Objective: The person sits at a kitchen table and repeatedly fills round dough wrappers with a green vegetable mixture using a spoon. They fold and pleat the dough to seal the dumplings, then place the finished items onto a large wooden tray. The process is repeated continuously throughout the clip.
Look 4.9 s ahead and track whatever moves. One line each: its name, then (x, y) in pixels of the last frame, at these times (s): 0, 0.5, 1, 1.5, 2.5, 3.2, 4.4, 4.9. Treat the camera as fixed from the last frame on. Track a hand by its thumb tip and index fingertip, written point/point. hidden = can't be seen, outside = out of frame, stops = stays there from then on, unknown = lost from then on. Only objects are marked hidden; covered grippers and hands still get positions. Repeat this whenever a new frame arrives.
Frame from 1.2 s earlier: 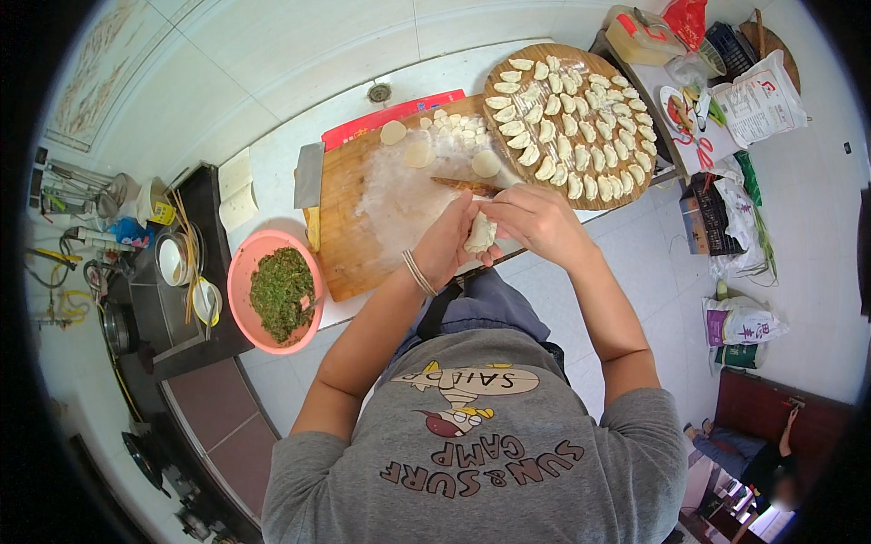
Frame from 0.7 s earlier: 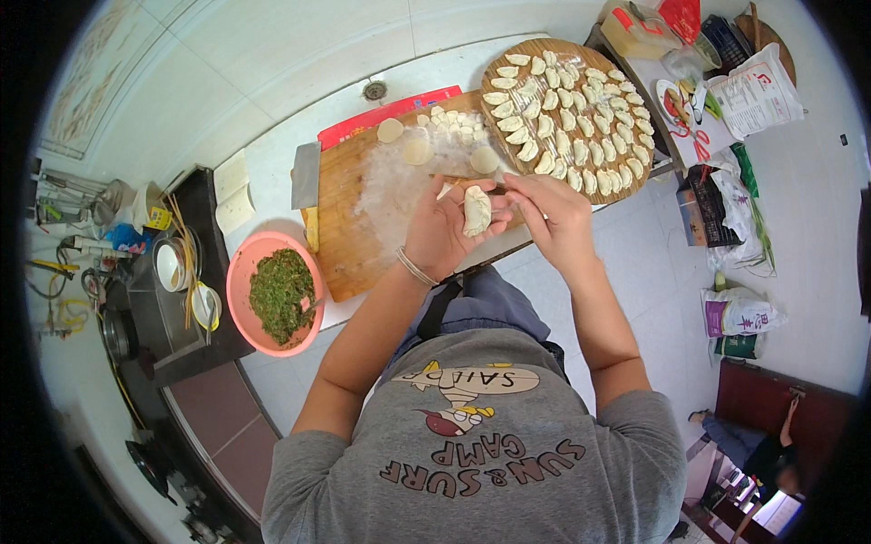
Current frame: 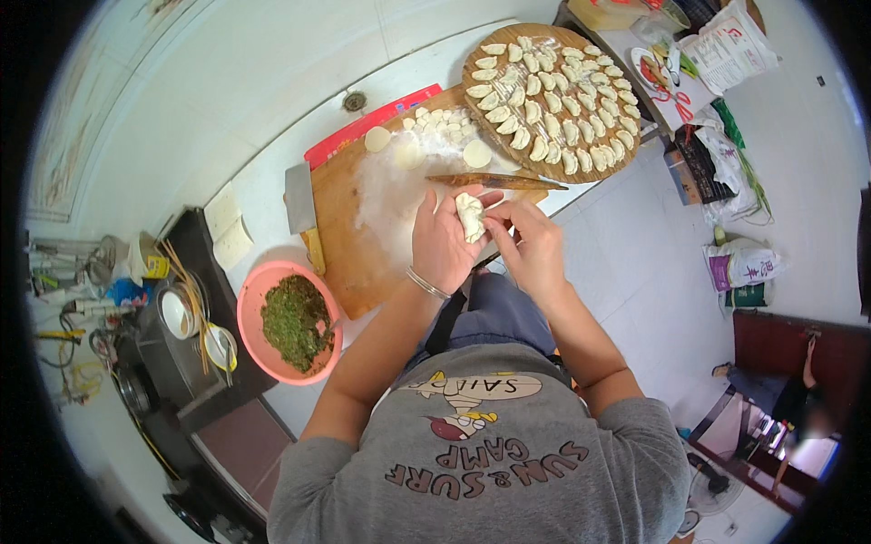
pleated dumpling: (470, 218) (516, 194) (584, 115) (544, 40) (546, 38) (546, 38) hidden hidden
round dough wrapper: (406, 151) (406, 151) (406, 151) (406, 151) (398, 168) (394, 168) (328, 388) (322, 394)
left hand: (429, 190)/(480, 187) (481, 176)/(521, 175) (543, 114)/(563, 122) (515, 105)/(536, 110) (398, 178)/(383, 184) (392, 175)/(389, 177) (326, 396)/(324, 378) (323, 401)/(321, 386)
right hand: (488, 227)/(493, 214) (509, 208)/(524, 187) (584, 125)/(587, 115) (545, 46)/(545, 38) (493, 120)/(488, 105) (469, 165)/(466, 153) (326, 329)/(324, 328) (333, 344)/(330, 343)

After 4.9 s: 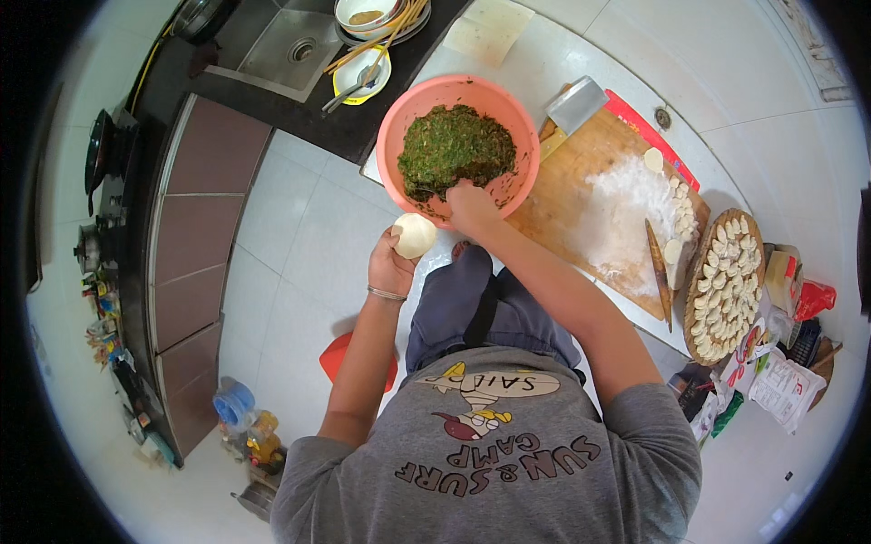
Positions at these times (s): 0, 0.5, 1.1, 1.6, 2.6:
round dough wrapper: (414, 235) (400, 229) (460, 199) (503, 203) (498, 187)
metal spoon: hidden (455, 201) (510, 192) (525, 207) (538, 198)
left hand: (393, 236)/(403, 221) (380, 228)/(390, 215) (414, 184)/(450, 171) (452, 176)/(497, 173) (458, 162)/(497, 161)
right hand: (458, 209)/(454, 204) (479, 209)/(479, 207) (528, 199)/(524, 194) (550, 220)/(549, 216) (566, 212)/(563, 209)

